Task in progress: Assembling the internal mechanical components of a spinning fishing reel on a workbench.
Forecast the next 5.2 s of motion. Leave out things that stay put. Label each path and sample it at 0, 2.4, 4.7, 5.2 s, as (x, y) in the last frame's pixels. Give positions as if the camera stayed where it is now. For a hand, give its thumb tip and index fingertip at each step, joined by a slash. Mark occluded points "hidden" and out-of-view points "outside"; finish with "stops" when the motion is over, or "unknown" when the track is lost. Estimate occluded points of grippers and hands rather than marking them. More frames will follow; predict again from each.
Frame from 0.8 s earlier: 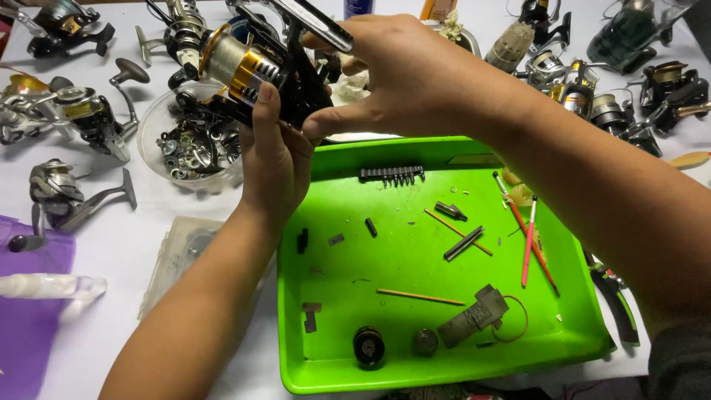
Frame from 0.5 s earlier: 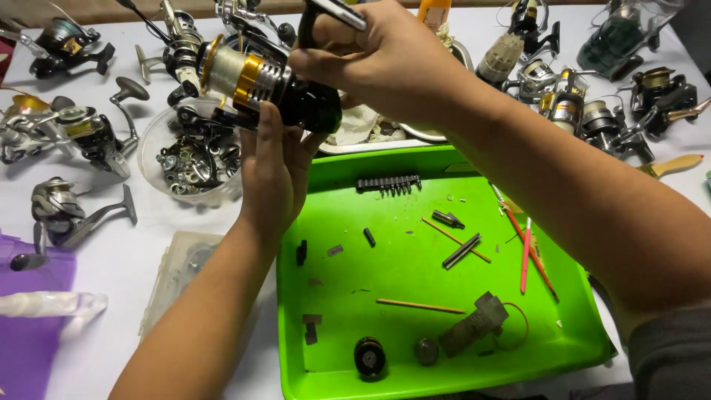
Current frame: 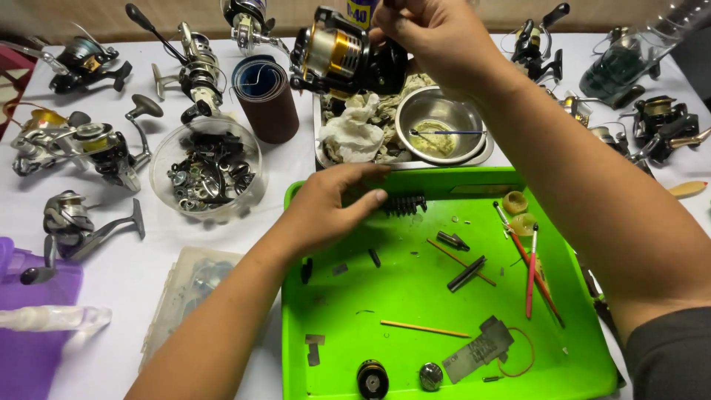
black and gold spinning reel: (350, 60) (528, 18) (487, 48) (487, 48)
left hand: (381, 197)/(388, 170) (391, 225)/(400, 204) (392, 220)/(393, 199) (363, 164)/(364, 176)
right hand: (379, 17)/(374, 27) outside unknown

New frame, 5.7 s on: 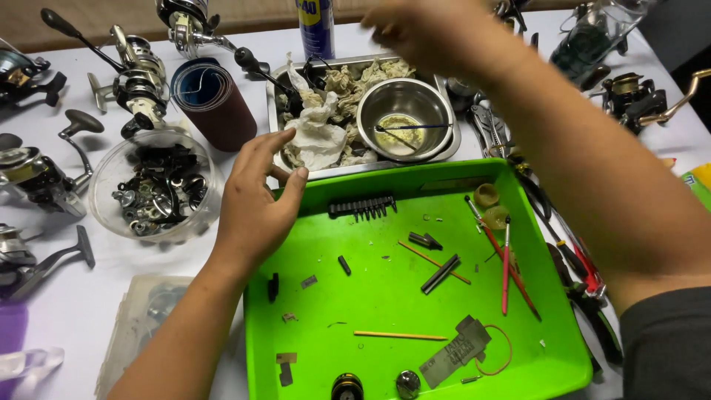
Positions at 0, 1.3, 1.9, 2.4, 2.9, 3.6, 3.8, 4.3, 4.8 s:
black reel body with crank handle: (299, 89) (289, 89) (290, 83) (294, 55) (321, 12) (359, 235) (360, 234) (363, 228) (370, 225)
left hand: (300, 173)/(294, 132) (317, 188)/(310, 163) (320, 193)/(312, 165) (321, 193)/(313, 164) (312, 177)/(308, 151) (376, 257)/(390, 200) (377, 250)/(385, 213) (372, 237)/(382, 205) (377, 246)/(384, 205)
right hand: (360, 70)/(352, 61) (310, 73)/(303, 56) (308, 99)/(292, 85) (287, 70)/(285, 56) (326, 54)/(321, 29) (384, 264)/(377, 252) (387, 284)/(377, 247) (389, 255)/(372, 199) (397, 247)/(388, 194)

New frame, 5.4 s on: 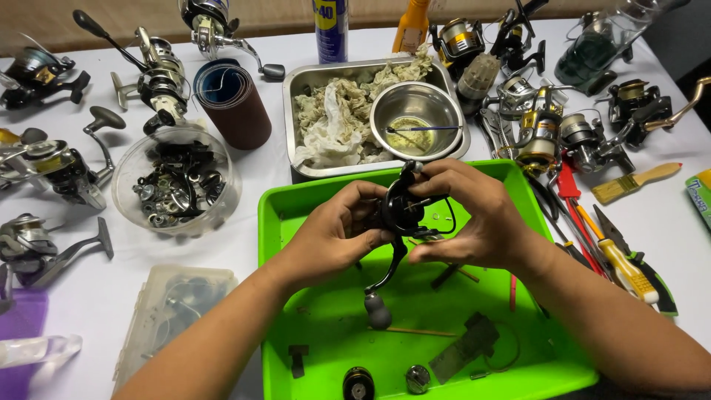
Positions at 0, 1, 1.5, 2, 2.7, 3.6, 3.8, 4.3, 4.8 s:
black reel body with crank handle: (389, 218) (370, 209) (370, 213) (376, 209) stops
black reel rotor with bail wire: (407, 209) (400, 199) (397, 205) (408, 196) stops
left hand: (389, 234)/(393, 192) (373, 209)/(382, 185) (368, 197)/(380, 186) (378, 207)/(381, 182) (383, 212)/(394, 184) (385, 209)/(394, 177) (384, 210)/(389, 179) stops
right hand: (408, 255)/(416, 190) (415, 240)/(402, 176) (407, 214)/(403, 185) (404, 219)/(408, 180) (418, 216)/(411, 189) (416, 218)/(418, 177) (416, 218)/(429, 159) (417, 218)/(425, 156) (415, 209)/(424, 149)

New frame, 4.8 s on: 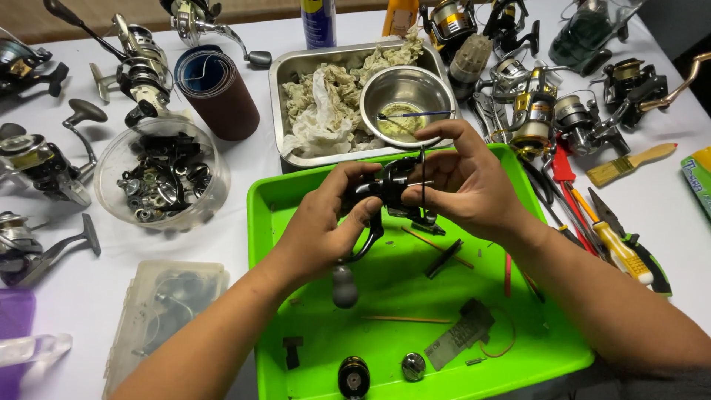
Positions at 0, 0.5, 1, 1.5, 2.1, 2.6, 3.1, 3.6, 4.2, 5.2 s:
black reel body with crank handle: (366, 194) (366, 206) (373, 211) (369, 205) (365, 194) (360, 184) (357, 181) (327, 158) (365, 184) (372, 191)
black reel rotor with bail wire: (402, 183) (386, 190) (394, 200) (395, 195) (396, 186) (394, 176) (429, 156) (389, 267) stops
left hand: (375, 202)/(377, 168) (355, 187)/(384, 176) (360, 195)/(390, 188) (362, 192)/(381, 177) (367, 190)/(373, 172) (354, 176)/(361, 157) (350, 175)/(352, 153) (310, 148)/(324, 131) (368, 192)/(367, 154) (377, 208)/(378, 162)
right hand: (406, 196)/(414, 134) (400, 223)/(399, 146) (401, 222)/(393, 179) (397, 208)/(401, 170) (399, 202)/(402, 174) (403, 190)/(403, 154) (415, 181)/(419, 143) (393, 281)/(388, 251) (403, 185)/(404, 163) (404, 185)/(405, 193)

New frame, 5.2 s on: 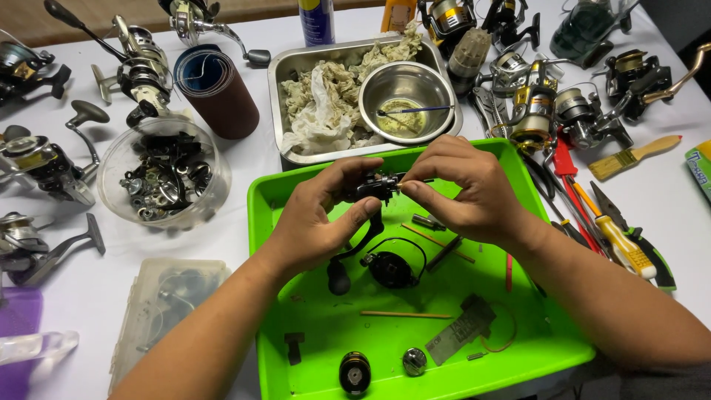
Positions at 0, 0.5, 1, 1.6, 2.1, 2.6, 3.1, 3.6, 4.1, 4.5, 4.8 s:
black reel body with crank handle: (371, 188) (323, 143) (326, 150) (330, 151) (348, 172) (354, 174) (361, 182) (365, 197) (368, 202) (371, 210) (371, 208)
black reel rotor with bail wire: (391, 268) (391, 268) (390, 272) (419, 189) (415, 157) (419, 161) (398, 176) (397, 190) (393, 204) stops
left hand: (376, 204)/(377, 159) (313, 152)/(313, 122) (324, 157)/(323, 128) (329, 161)/(327, 130) (354, 183)/(352, 149) (357, 188)/(359, 148) (366, 200)/(372, 156) (379, 220)/(385, 175) (378, 228)/(390, 182) (376, 228)/(393, 190) (383, 229)/(390, 194)
right hand: (402, 181)/(404, 189) (405, 207)/(420, 174) (425, 298)/(350, 256) (426, 235)/(418, 137) (422, 194)/(428, 108) (421, 205)/(435, 109) (400, 227)/(421, 120) (397, 232)/(415, 126) (390, 246)/(400, 146) (390, 255)/(404, 154) (387, 260)/(408, 159)

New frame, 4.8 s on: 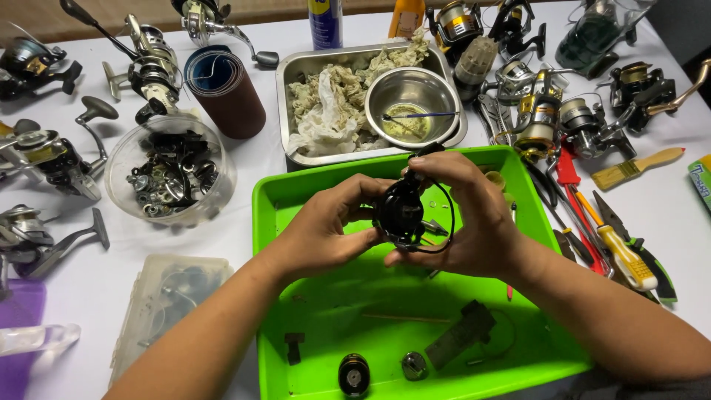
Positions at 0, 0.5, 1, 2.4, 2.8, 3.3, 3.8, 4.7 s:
black reel body with crank handle: (377, 212) (374, 212) (378, 215) (382, 205) (381, 200) (372, 182) (362, 182) (258, 136)
black reel rotor with bail wire: (401, 213) (400, 204) (403, 217) (407, 206) (404, 200) (373, 167) (357, 168) (226, 108)
left hand: (387, 232)/(396, 198) (386, 232)/(392, 193) (389, 238)/(396, 198) (393, 231)/(391, 191) (394, 226)/(399, 177) (376, 203)/(364, 149) (364, 195)/(365, 164) (243, 139)/(278, 109)
right hand: (391, 264)/(415, 165) (412, 227)/(424, 157) (407, 230)/(410, 205) (397, 223)/(407, 183) (395, 227)/(402, 172) (403, 200)/(406, 137) (398, 197)/(408, 130) (542, 150)/(542, 104)

